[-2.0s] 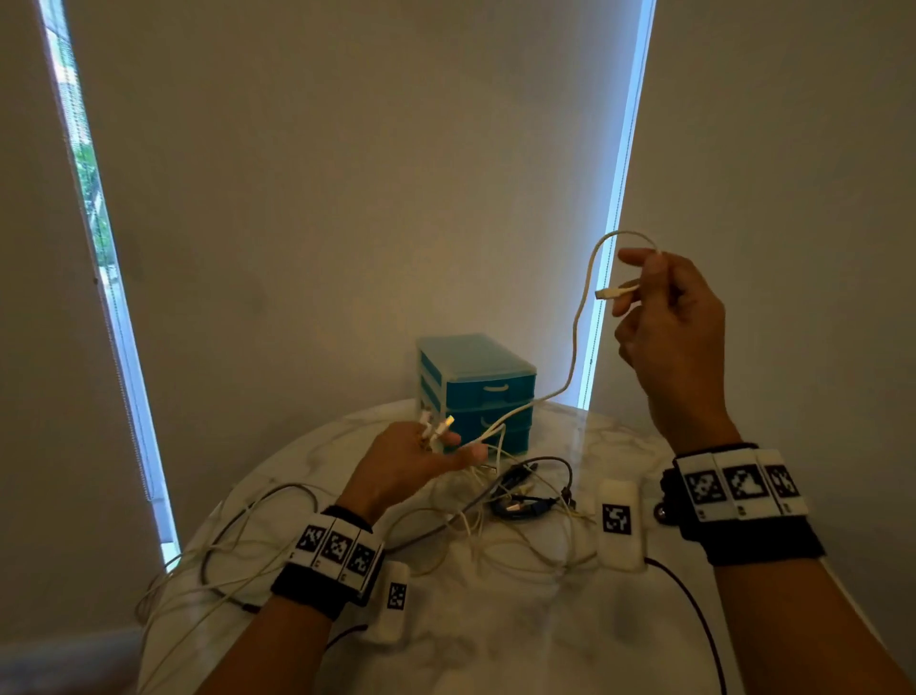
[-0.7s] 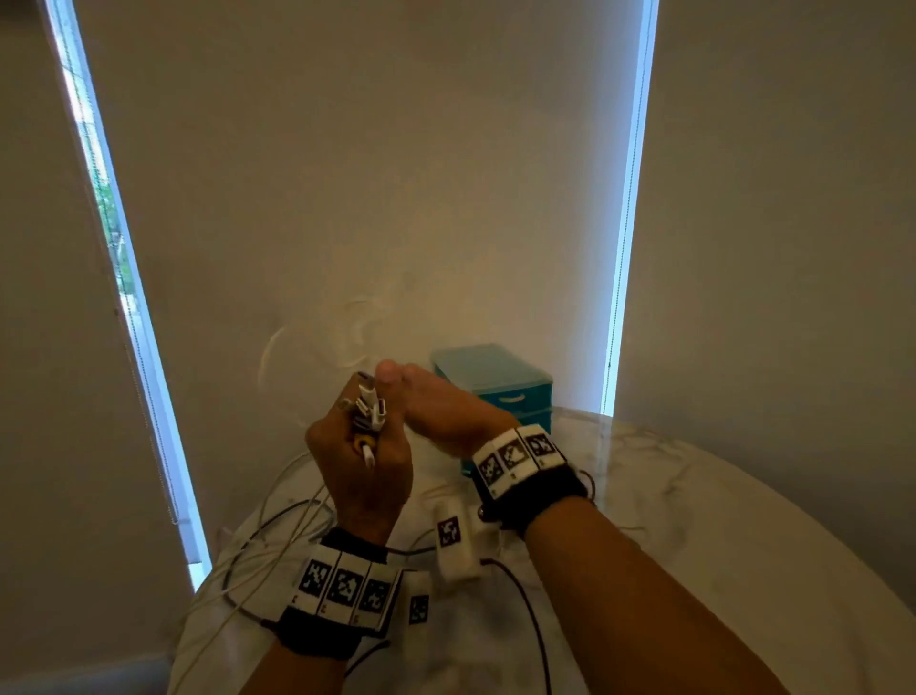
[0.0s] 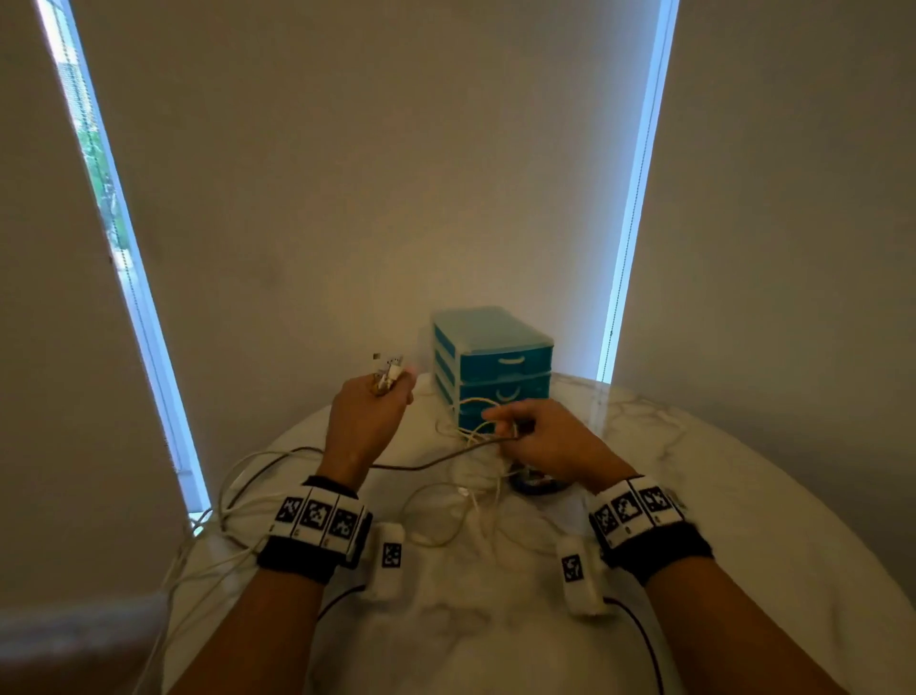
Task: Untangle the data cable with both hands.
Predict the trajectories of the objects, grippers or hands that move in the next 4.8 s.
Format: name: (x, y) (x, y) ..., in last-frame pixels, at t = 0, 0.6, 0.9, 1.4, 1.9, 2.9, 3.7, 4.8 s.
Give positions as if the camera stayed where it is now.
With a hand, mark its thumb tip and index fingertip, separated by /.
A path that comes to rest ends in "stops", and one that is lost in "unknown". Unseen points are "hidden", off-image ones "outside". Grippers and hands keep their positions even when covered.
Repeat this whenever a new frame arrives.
bundle of white cables: (389, 377) (454, 430) (425, 388) (485, 431) (456, 394) (359, 379) (473, 412) (450, 404)
white data cable: (475, 416) (501, 389) (490, 421) (538, 421) (533, 444) (470, 408) (523, 421) (514, 452)
left hand: (411, 366)/(408, 406) (495, 440)/(481, 456) (465, 372)/(469, 390) (519, 451)/(523, 445) (495, 383)/(493, 416) (358, 349)/(366, 359) (522, 432)/(518, 424) (485, 383)/(476, 436)
right hand: (496, 446)/(483, 422) (556, 404)/(552, 407) (513, 471)/(515, 467) (579, 389)/(550, 392) (520, 422)/(500, 441) (551, 416)/(552, 445) (546, 399)/(544, 393) (535, 412)/(523, 392)

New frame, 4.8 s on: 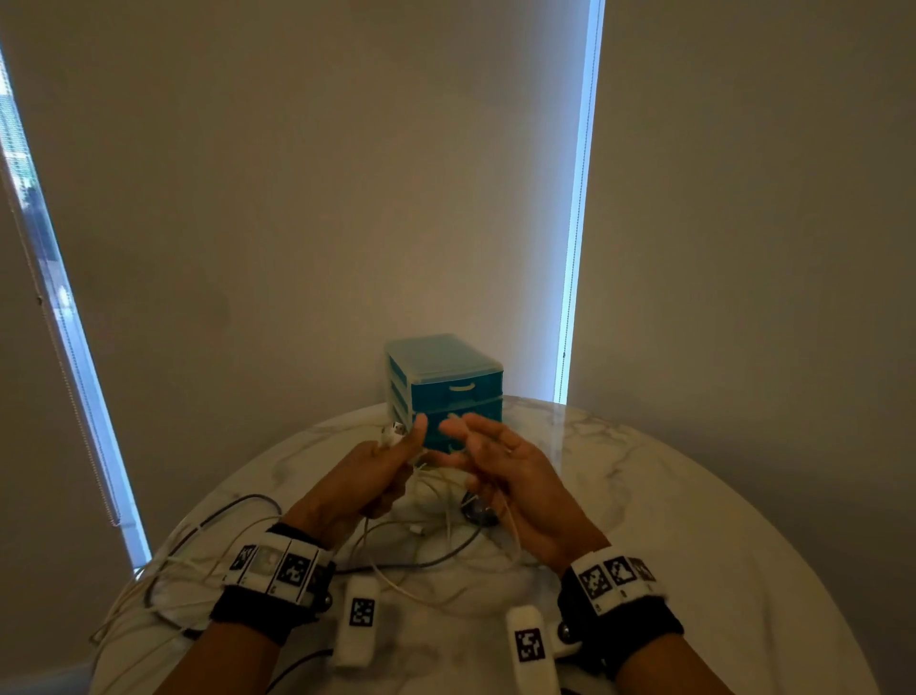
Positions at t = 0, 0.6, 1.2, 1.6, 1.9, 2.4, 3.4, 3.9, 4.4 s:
bundle of white cables: (394, 436) (420, 459) (400, 443) (388, 427) (420, 475) (390, 435) (274, 395) (286, 393) (361, 424)
white data cable: (458, 480) (476, 456) (425, 489) (467, 425) (468, 452) (427, 501) (529, 430) hidden hidden
left hand: (426, 412)/(422, 465) (453, 460)/(451, 497) (445, 444)/(423, 481) (433, 425)/(438, 442) (456, 480)/(456, 504) (431, 430)/(432, 453) (301, 360)/(319, 407) (337, 368)/(316, 416) (401, 410)/(383, 453)
right hand: (477, 438)/(466, 419) (514, 432)/(487, 438) (430, 489)/(415, 508) (505, 434)/(502, 437) (529, 431)/(512, 427) (442, 452)/(439, 475) (631, 392)/(631, 376) (432, 423)/(420, 422) (447, 460)/(447, 465)

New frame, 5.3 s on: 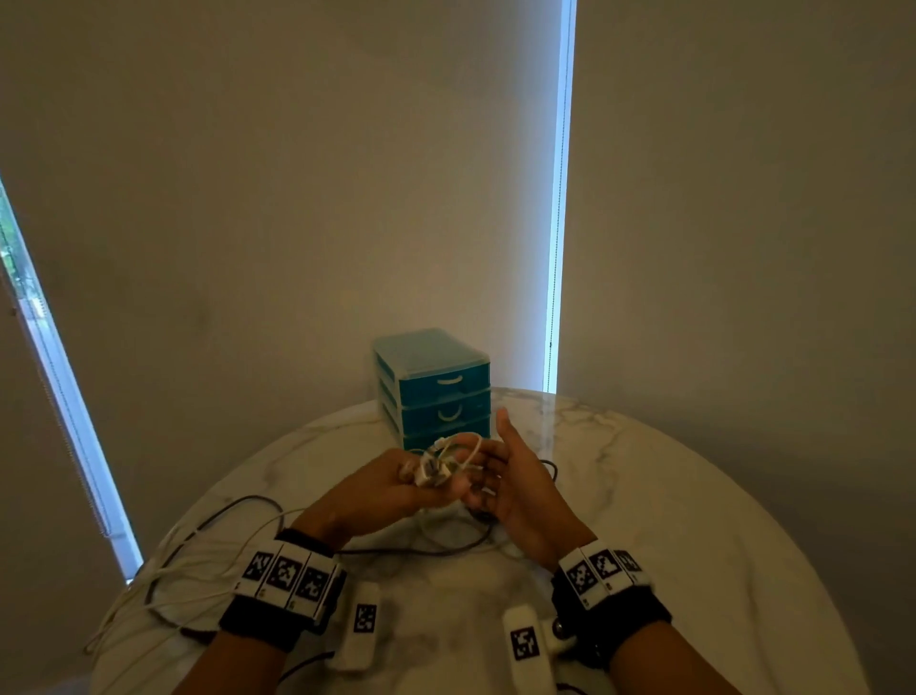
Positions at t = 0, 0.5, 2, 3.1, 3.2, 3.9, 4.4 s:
bundle of white cables: (435, 466) (373, 421) (382, 429) (382, 442) (371, 435) (363, 418) (370, 422)
white data cable: (467, 444) (490, 416) (442, 452) (471, 422) (470, 421) (431, 385) (449, 409)
left hand: (462, 488)/(473, 492) (419, 430)/(417, 433) (412, 402)/(432, 450) (426, 471)/(419, 479) (401, 472)/(399, 452) (415, 413)/(419, 431) (407, 412)/(416, 434)
right hand: (499, 415)/(456, 446) (497, 418)/(475, 419) (447, 440)/(442, 422) (555, 401)/(545, 397) (551, 392)/(542, 377) (429, 494)/(422, 475) (521, 405)/(502, 404)

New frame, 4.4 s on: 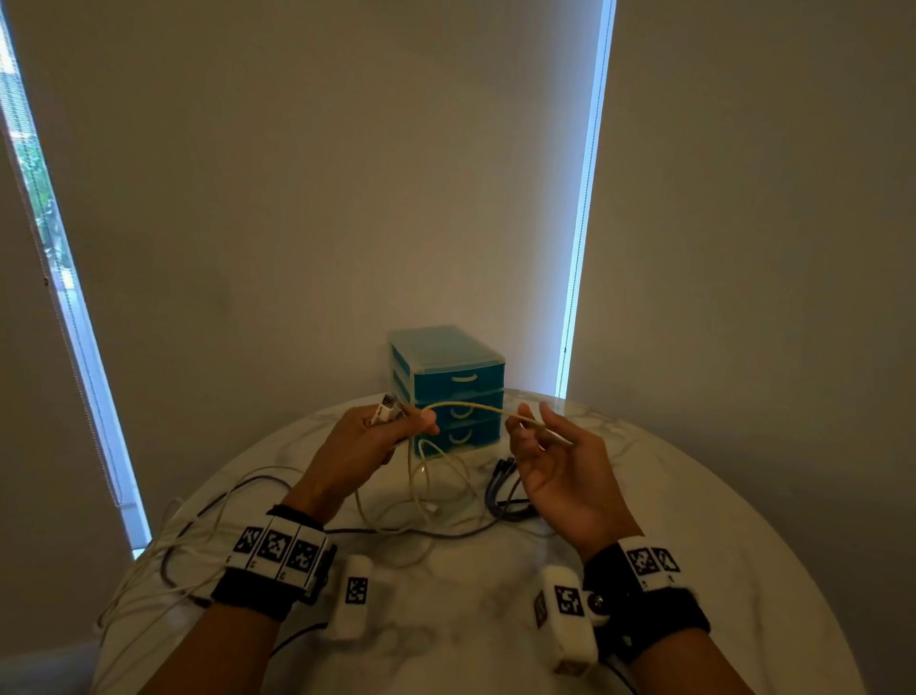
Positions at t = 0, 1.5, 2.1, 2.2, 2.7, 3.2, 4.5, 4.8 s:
bundle of white cables: (386, 413) (371, 411) (317, 380) (318, 380) (310, 385) (342, 406) (455, 468) (470, 495)
white data cable: (465, 406) (503, 350) (545, 371) (591, 370) (465, 245) hidden hidden hidden
dark multi-head charging cable: (458, 535) (458, 535) (458, 535) (458, 535) (458, 535) (458, 535) (471, 569) (478, 563)
left hand: (423, 406)/(430, 428) (414, 428)/(405, 435) (352, 351)/(372, 372) (349, 349)/(373, 375) (286, 334)/(342, 381) (405, 394)/(368, 423) (490, 496)/(495, 479) (497, 530)/(484, 523)
right hand: (536, 407)/(518, 405) (532, 379)/(546, 359) (631, 319)/(601, 330) (683, 328)/(653, 327) (465, 282)/(459, 285) (469, 497)/(466, 486) (494, 446)/(472, 467) (514, 425)/(487, 434)

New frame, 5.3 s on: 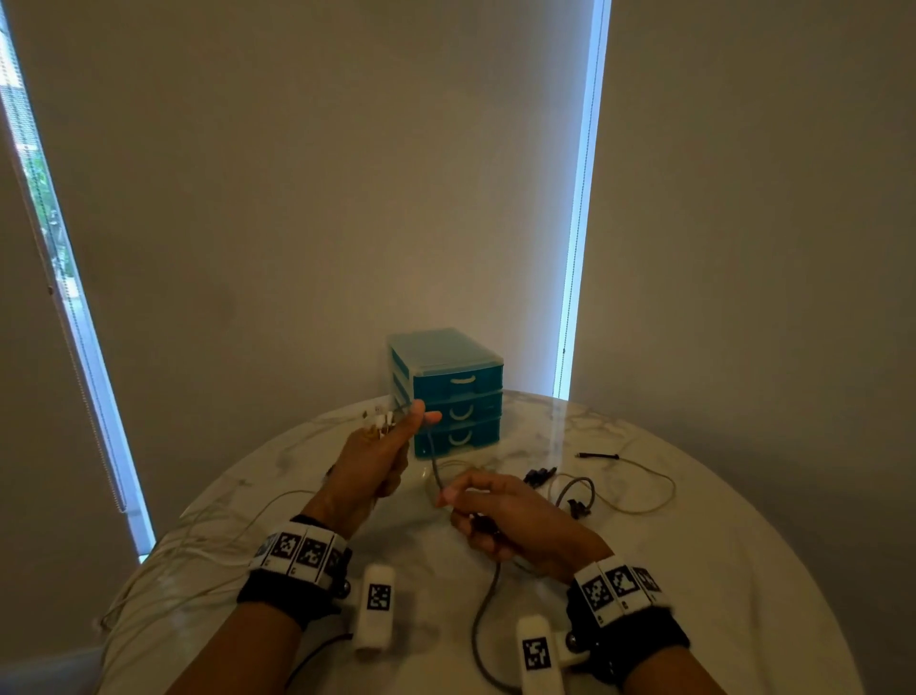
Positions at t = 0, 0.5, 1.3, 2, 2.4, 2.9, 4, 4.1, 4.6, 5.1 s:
bundle of white cables: (384, 424) (463, 488) (365, 408) (298, 414) (390, 418) (381, 415) (412, 436) (404, 429) (386, 412) (409, 435)
dark multi-head charging cable: (465, 516) (492, 529) (434, 552) (496, 424) (462, 514) (441, 505) (477, 462) (433, 490) (456, 488) (493, 403)
left hand: (413, 404)/(429, 411) (494, 526)/(495, 517) (397, 374)/(414, 406) (281, 367)/(295, 387) (423, 401)/(424, 433) (432, 418)/(430, 434) (454, 430)/(445, 467) (445, 423)/(441, 451) (424, 403)/(436, 422) (452, 436)/(460, 444)
right hand: (453, 496)/(442, 506) (506, 428)/(470, 444) (423, 476)/(410, 477) (566, 418)/(551, 444) (523, 415)/(539, 400) (451, 452)/(439, 453) (425, 480)/(414, 505) (438, 478)/(427, 494) (498, 435)/(479, 481) (533, 363)/(527, 370)

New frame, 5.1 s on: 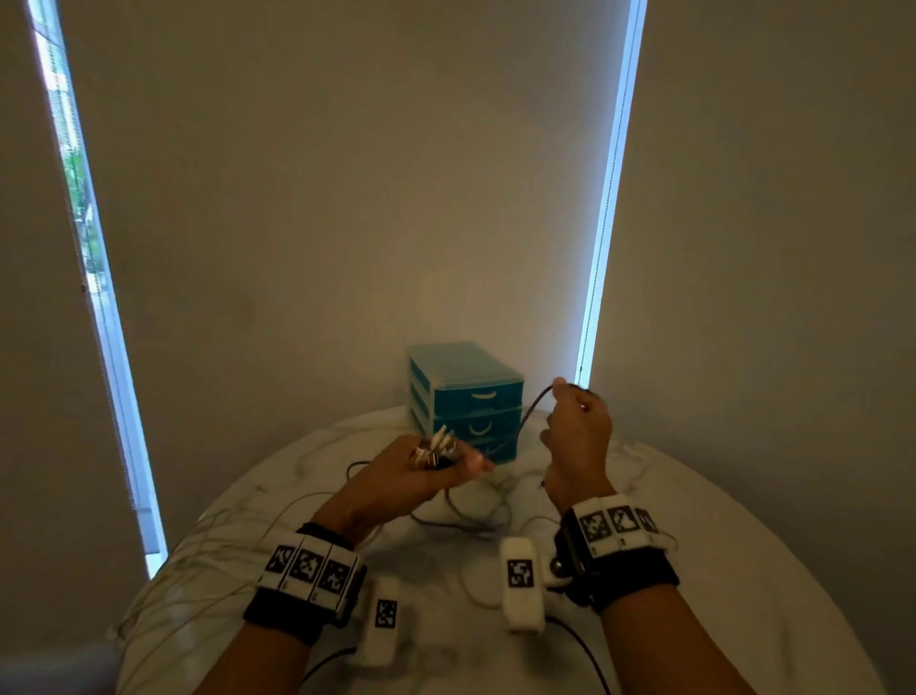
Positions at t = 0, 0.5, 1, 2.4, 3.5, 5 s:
bundle of white cables: (435, 451) (360, 413) (383, 423) (379, 422) (412, 444) (380, 422)
dark multi-head charging cable: (522, 423) (254, 403) (260, 520) (253, 522) (255, 525) (231, 521)
thin white cable with black tip: (479, 559) (479, 559) (495, 548) (523, 463) (530, 491) hidden
left hand: (479, 454)/(486, 462) (403, 384)/(394, 430) (422, 409)/(414, 441) (409, 398)/(420, 418) (459, 443)/(451, 448) (412, 411)/(402, 448)
right hand: (559, 383)/(552, 390) (479, 378)/(468, 386) (468, 520)/(488, 503) (532, 467)/(525, 488) (472, 523)/(435, 503) (457, 437)/(448, 438)

